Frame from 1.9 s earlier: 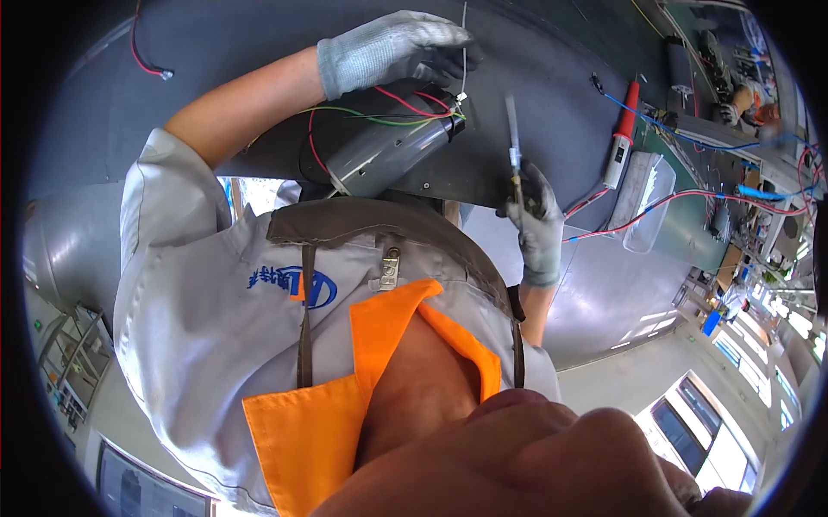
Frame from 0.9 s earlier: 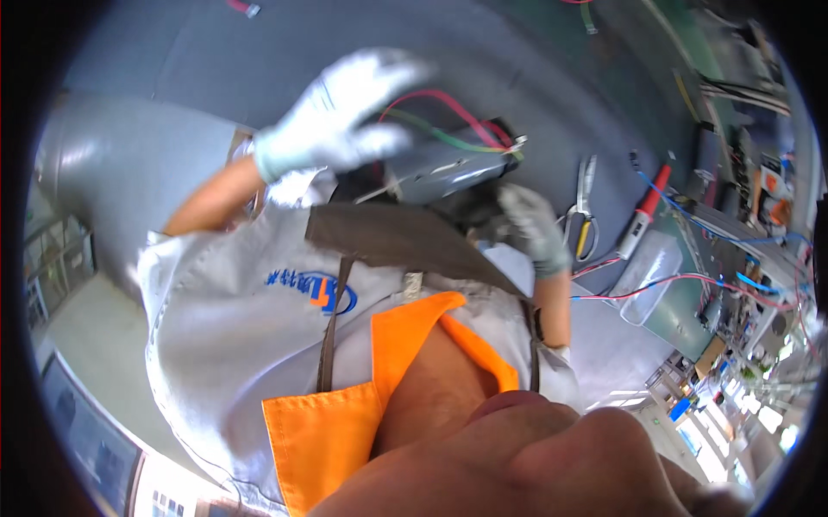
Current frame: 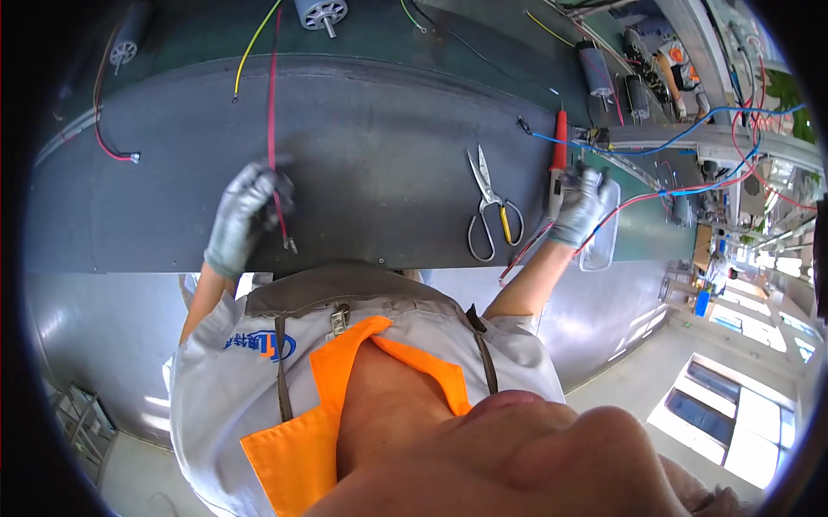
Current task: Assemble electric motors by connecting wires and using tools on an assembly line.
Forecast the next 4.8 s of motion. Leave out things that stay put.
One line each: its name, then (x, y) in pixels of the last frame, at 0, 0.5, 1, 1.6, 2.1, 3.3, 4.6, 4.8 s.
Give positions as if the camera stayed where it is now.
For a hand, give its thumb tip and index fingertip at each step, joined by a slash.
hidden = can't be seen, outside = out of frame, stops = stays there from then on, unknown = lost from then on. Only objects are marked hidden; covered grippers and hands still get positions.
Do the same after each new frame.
red and white test probe: (559, 158) (559, 158) (559, 158) (559, 158) (546, 155) (557, 161) (565, 188) (565, 188)
blue test cable with black clips: (524, 125) (403, 168) (392, 174) (366, 165) (358, 171) (353, 185) (530, 112) (530, 112)
left hand: (272, 177)/(287, 164) (346, 153)/(357, 160) (361, 134)/(372, 144) (341, 148)/(367, 145) (319, 146)/(344, 145) (314, 150)/(345, 160) (356, 151)/(362, 125) (354, 153)/(358, 129)
right hand: (584, 168)/(588, 159) (407, 179)/(402, 159) (409, 189)/(397, 133) (382, 179)/(391, 127) (542, 173)/(554, 160) (544, 179)/(558, 167) (518, 147)/(520, 136) (513, 146)/(514, 134)

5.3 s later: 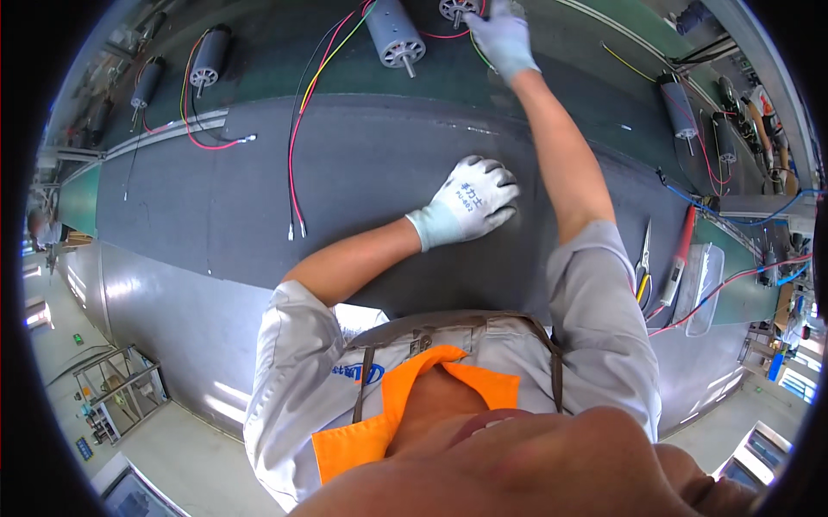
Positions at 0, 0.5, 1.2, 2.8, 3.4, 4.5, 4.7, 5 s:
gray cylindrical motor with wires: (458, 8) (492, 26) (562, 219) (577, 257) (551, 285) (498, 313) (495, 312) (507, 311)
white zip tie: hidden hidden hidden hidden hidden (522, 272) (496, 250) (505, 250)
left hand: (505, 214)/(514, 191) (510, 206)/(517, 188) (480, 269)/(498, 235) (530, 178)/(532, 168) (511, 231)/(507, 218) (512, 240)/(469, 261) (507, 236)/(476, 265) (509, 219)/(504, 230)
right hand: (466, 16)/outside (501, 39)/(504, 32) (548, 272)/(585, 225) (718, 297)/(711, 280) (719, 270)/(721, 266) (525, 281)/(525, 258) (505, 289)/(497, 273) (523, 270)/(527, 252)

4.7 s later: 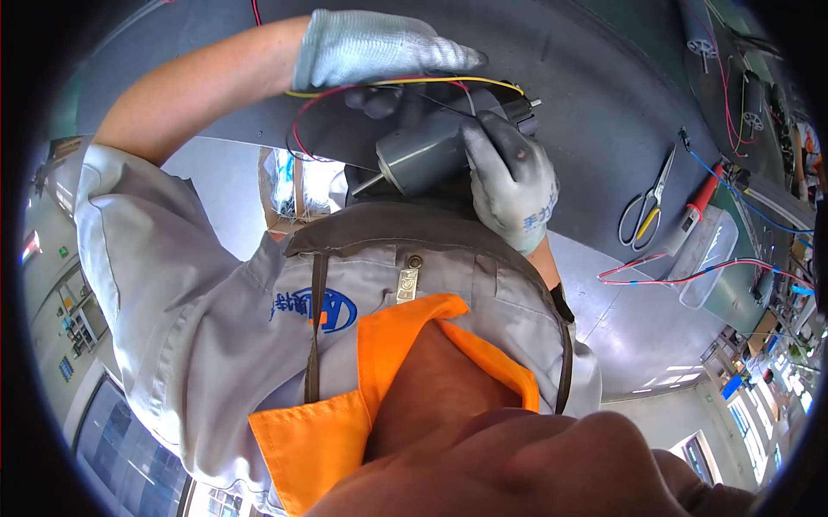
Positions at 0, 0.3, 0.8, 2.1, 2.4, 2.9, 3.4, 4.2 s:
gray cylindrical motor with wires: (437, 146) (438, 148) (437, 150) (442, 156) (447, 159) (463, 152) (461, 166) (425, 161)
white zip tie: (468, 100) (481, 101) (497, 116) (525, 94) (523, 105) (528, 96) (551, 85) (557, 85)
left hand: (481, 75)/(439, 112) (491, 64)/(484, 83) (483, 79)/(479, 74) (493, 83)/(496, 74) (507, 81)/(514, 74) (496, 93)/(507, 69) (525, 118)/(517, 105) (493, 129)/(518, 101)
right hand: (476, 154)/(465, 125) (502, 130)/(509, 106) (534, 110)/(533, 87) (546, 92)/(563, 52) (530, 93)/(523, 59) (553, 94)/(552, 91) (589, 67)/(571, 63) (619, 112)/(636, 92)

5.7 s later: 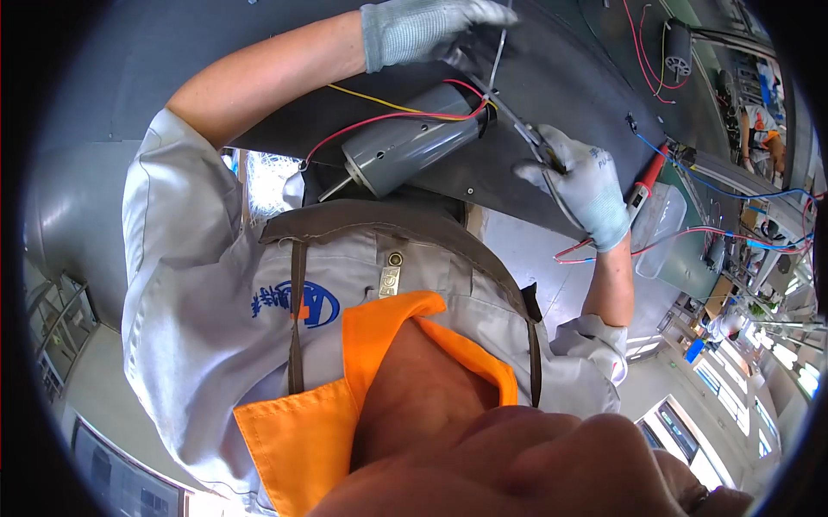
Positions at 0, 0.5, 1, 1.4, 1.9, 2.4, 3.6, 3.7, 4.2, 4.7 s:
gray cylindrical motor with wires: (414, 140) (433, 132) outside stops
scissors with a yellow grip: (530, 138) (581, 134) stops
red and white test probe: (644, 185) (644, 185) (644, 185) (644, 185) (644, 185) (644, 185) (654, 136) (629, 74) outside (650, 182)
blue test cable with black clips: (631, 121) (631, 121) (631, 121) (631, 121) (523, 99) (500, 86) (491, 67) (487, 67) (484, 73) (481, 83)
white zip tie: (498, 61) (493, 97) hidden hidden hidden hidden hidden hidden hidden hidden
left hand: (502, 14)/(513, 34) (395, 176)/(425, 90) outside (370, 75)/(390, 77) (465, 12)/(476, 27) (492, 33)/(498, 44) (457, 19)/(475, 27) (453, 17)/(473, 25) (446, 19)/(471, 28) (460, 24)/(487, 43)
right hand: (519, 174)/(537, 129) (492, 157)/(491, 147) (438, 18)/(426, 4) (673, 186)/(672, 177) (505, 118)/(496, 80) (511, 105)/(527, 47) (651, 163)/(657, 147) (643, 112)/(647, 88) outside (602, 156)/(620, 137)

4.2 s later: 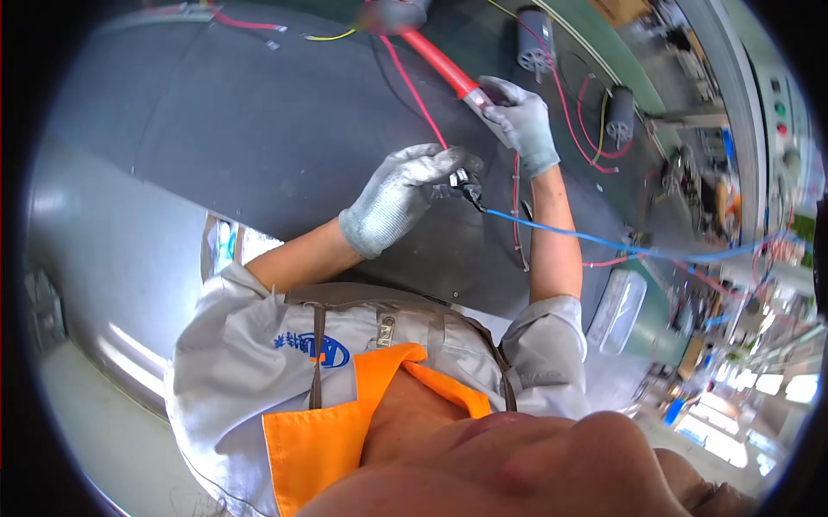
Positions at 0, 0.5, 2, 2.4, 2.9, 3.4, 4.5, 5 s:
gray cylindrical motor with wires: (534, 39) (534, 39) (396, 190) (394, 204) (396, 209) (402, 212) (426, 225) (415, 228)
red and white test probe: (461, 85) (610, 268) stops
blue test cable with black clips: (470, 194) (457, 199) (622, 219) stops
left hand: (447, 155)/(465, 162) (455, 154)/(474, 169) (394, 135)/(405, 103) (356, 154)/(352, 145) (373, 150)/(341, 176) (380, 146)/(357, 173) (389, 179)/(351, 178) (420, 177)/(376, 198)
right hand: (490, 112)/(487, 83) (565, 254)/(580, 235) (447, 218)/(441, 167) (461, 172)/(465, 165) (416, 259)/(429, 218) (625, 300)/(634, 295) (650, 294)/(654, 293) (435, 240)/(433, 220)

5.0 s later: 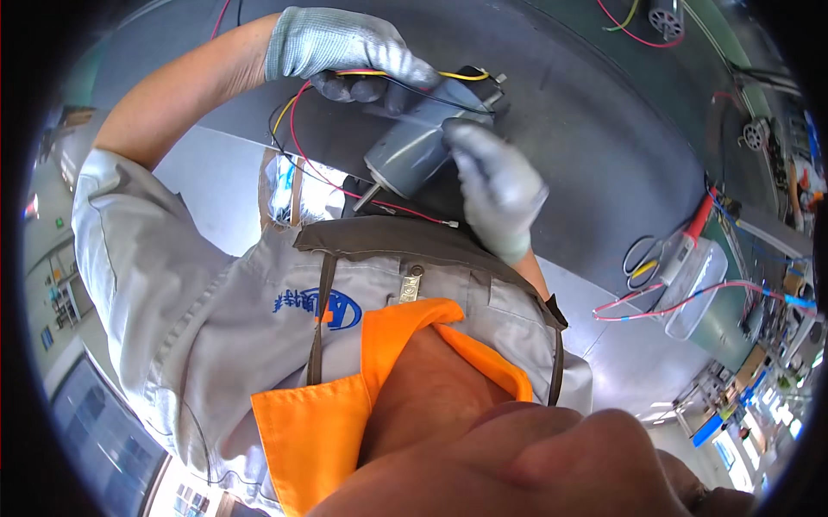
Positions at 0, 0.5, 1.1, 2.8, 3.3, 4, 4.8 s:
gray cylindrical motor with wires: (430, 136) (420, 150) (433, 160) (426, 180) (428, 175) (447, 169) (449, 146)
scissors with a yellow grip: (660, 255) (660, 255) (660, 255) (660, 255) (646, 248) (550, 175) (609, 199)
white zip tie: hidden (471, 64) (499, 84) (509, 127) (562, 125) (535, 90) (497, 95)
left hand: (437, 77)/(390, 106) (457, 77)/(452, 78) (471, 90)/(475, 85) (470, 160)/(489, 150) (528, 138)/(535, 122) (535, 58)/(546, 80) (437, 167)/(457, 98)
right hand: (462, 155)/(459, 130) (486, 110)/(484, 86) (522, 90)/(528, 59) (525, 62)/(509, 61) (621, 272)/(640, 258) (539, 216)/(563, 162) (483, 138)/(477, 171)

